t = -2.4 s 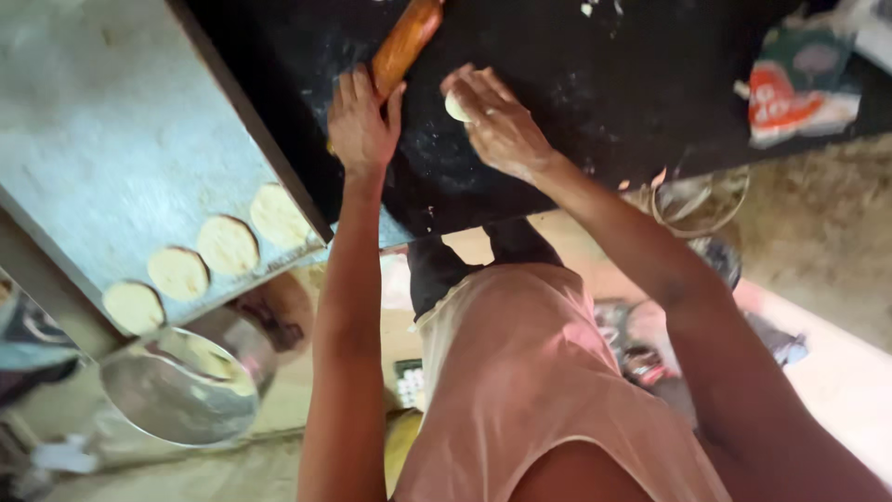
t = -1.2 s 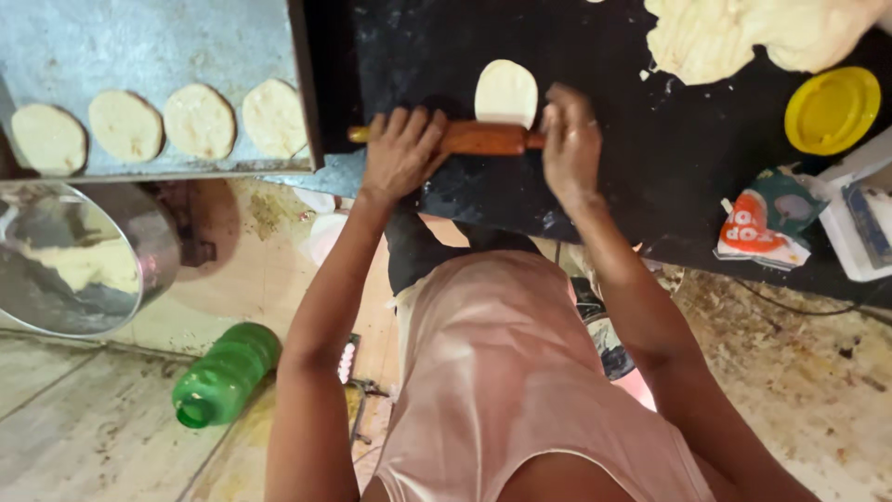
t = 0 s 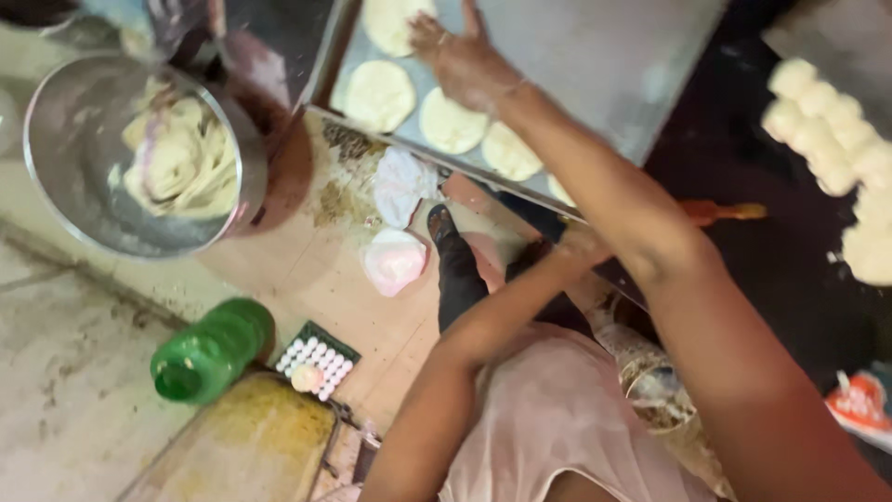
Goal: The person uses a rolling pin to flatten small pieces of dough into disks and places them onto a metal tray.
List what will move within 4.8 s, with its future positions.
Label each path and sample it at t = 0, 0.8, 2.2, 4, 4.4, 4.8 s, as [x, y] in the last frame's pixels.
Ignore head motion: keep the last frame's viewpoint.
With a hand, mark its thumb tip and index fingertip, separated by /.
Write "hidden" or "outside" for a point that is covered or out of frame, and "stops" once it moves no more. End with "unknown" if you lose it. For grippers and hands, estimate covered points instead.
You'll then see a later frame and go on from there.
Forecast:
wooden rolling pin: [672, 216] [658, 188] [708, 185] [658, 182] [663, 178] [666, 179]
small dough piece: [396, 18] [434, 17] stops
small dough piece: hidden hidden hidden hidden [738, 170] [720, 221]
left hand: [632, 238]/[634, 208] [633, 206]/[618, 173] [727, 191]/[687, 158] [641, 213]/[617, 180] [647, 206]/[627, 177] [649, 212]/[632, 181]

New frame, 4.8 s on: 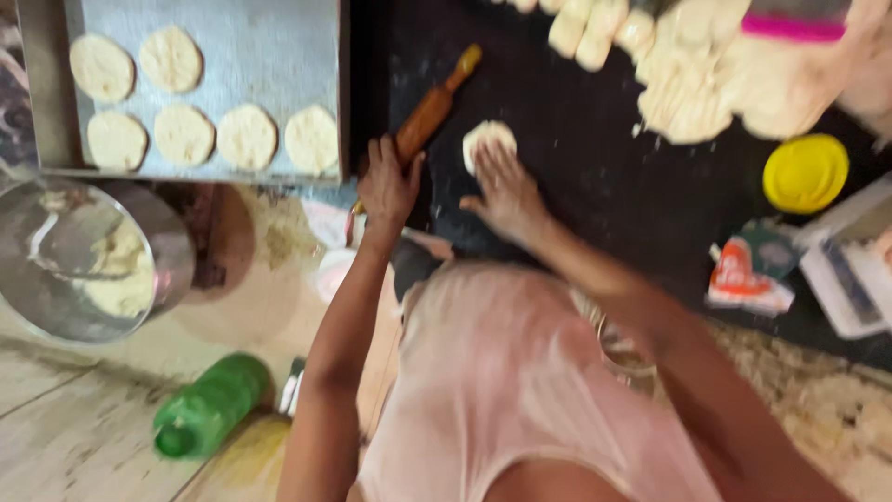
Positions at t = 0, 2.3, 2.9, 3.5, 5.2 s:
wooden rolling pin: [421, 125] [418, 131] [415, 124] [469, 141] [424, 124]
small dough piece: [489, 146] [244, 63] stops
small dough piece: hidden [508, 62] [493, 130] [309, 69] [309, 69]
left hand: [423, 162]/[390, 140] [412, 161]/[381, 140] [410, 154]/[376, 132] [469, 141]/[440, 112] [422, 153]/[393, 134]
right hand: [458, 182]/[470, 132] [520, 63]/[513, 43] [496, 154]/[490, 103] [525, 78]/[532, 84] unknown

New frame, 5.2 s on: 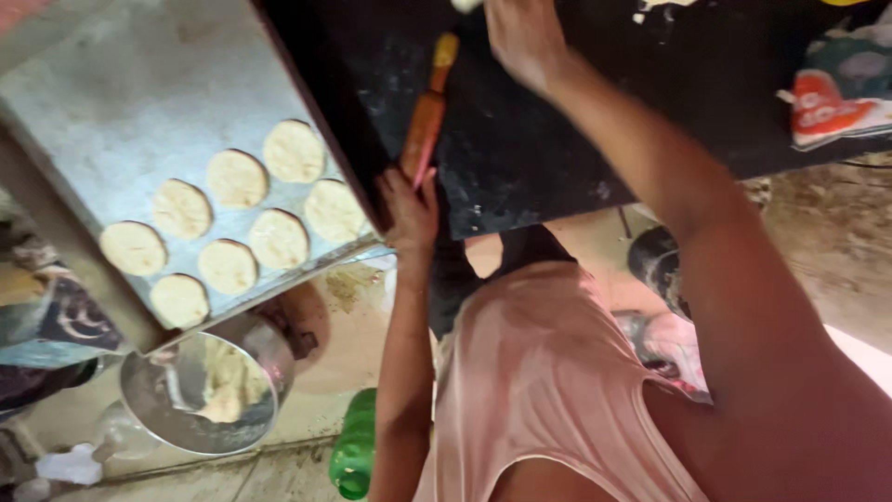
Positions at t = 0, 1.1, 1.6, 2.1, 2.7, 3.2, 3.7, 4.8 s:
wooden rolling pin: [421, 139] [417, 144] [477, 128] [469, 124] [420, 147] [427, 161] [418, 151] [483, 142]
small dough piece: hidden [481, 122] [490, 105] [490, 105] [366, 137] [261, 84] stops
small dough piece: hidden hidden hidden hidden hidden hidden [484, 20] [200, 111]
left hand: [434, 167]/[398, 165] [432, 174]/[391, 171] [477, 153]/[442, 130] [474, 143]/[433, 103] [426, 180]/[388, 173] [439, 188]/[407, 172] [429, 186]/[391, 175] [484, 160]/[442, 144]

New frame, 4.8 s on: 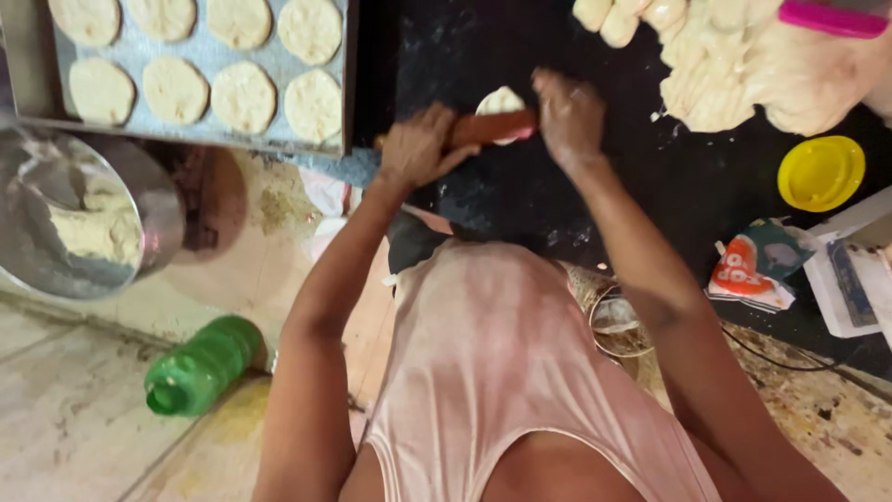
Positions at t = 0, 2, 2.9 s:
wooden rolling pin: [482, 130] [454, 106] [537, 54]
left hand: [475, 146]/[447, 111] [439, 137]/[420, 102] [522, 62]/[537, 17]
right hand: [543, 69]/[539, 59] [579, 109]/[581, 96] [549, 151]/[560, 130]

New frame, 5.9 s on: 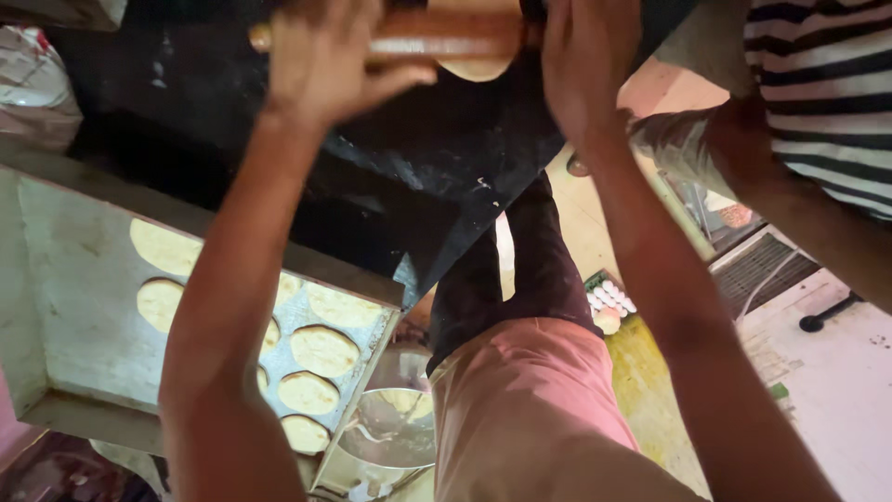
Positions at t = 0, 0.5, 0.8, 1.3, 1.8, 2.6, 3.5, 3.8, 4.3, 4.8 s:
wooden rolling pin: hidden [426, 48] [421, 63] [412, 94] [369, 78] [415, 123] [377, 140] [372, 140] [365, 146] [365, 125]
small dough piece: [475, 42] [475, 42] [475, 42] [475, 42] [426, 167] hidden [152, 391] hidden hidden hidden
small dough piece: hidden hidden hidden hidden hidden hidden outside outside [407, 15] [383, 42]

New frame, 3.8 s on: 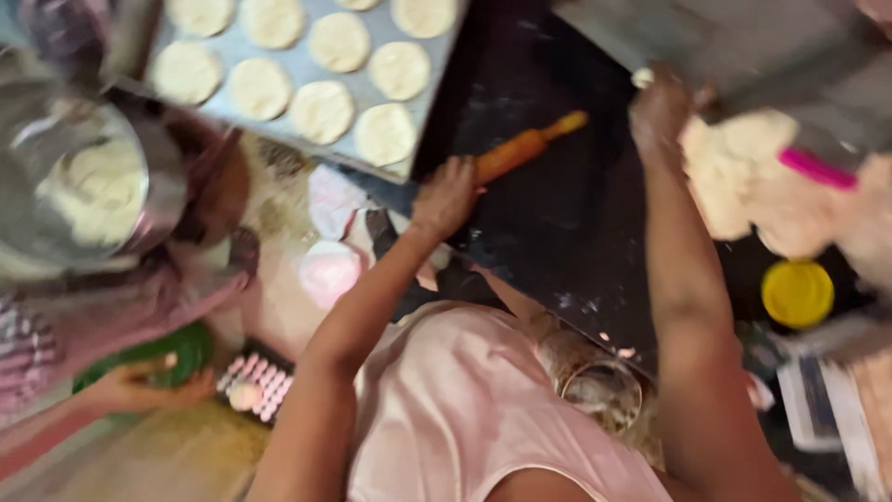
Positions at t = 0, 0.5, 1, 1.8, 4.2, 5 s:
wooden rolling pin: [505, 158] [502, 153] [508, 152] [539, 178] [486, 166] [486, 156]
small dough piece: [643, 78] [566, 178] [557, 165] [551, 189] hidden hidden
small dough piece: hidden hidden hidden [660, 135] hidden [566, 179]
left hand: [483, 192]/[468, 159] [483, 187]/[470, 154] [482, 187]/[468, 158] [517, 191]/[503, 157] [467, 191]/[451, 159] [476, 185]/[452, 157]
right hand: [656, 91]/[652, 64] [566, 190]/[571, 167] [563, 181]/[555, 159] [599, 166]/[597, 158] unknown

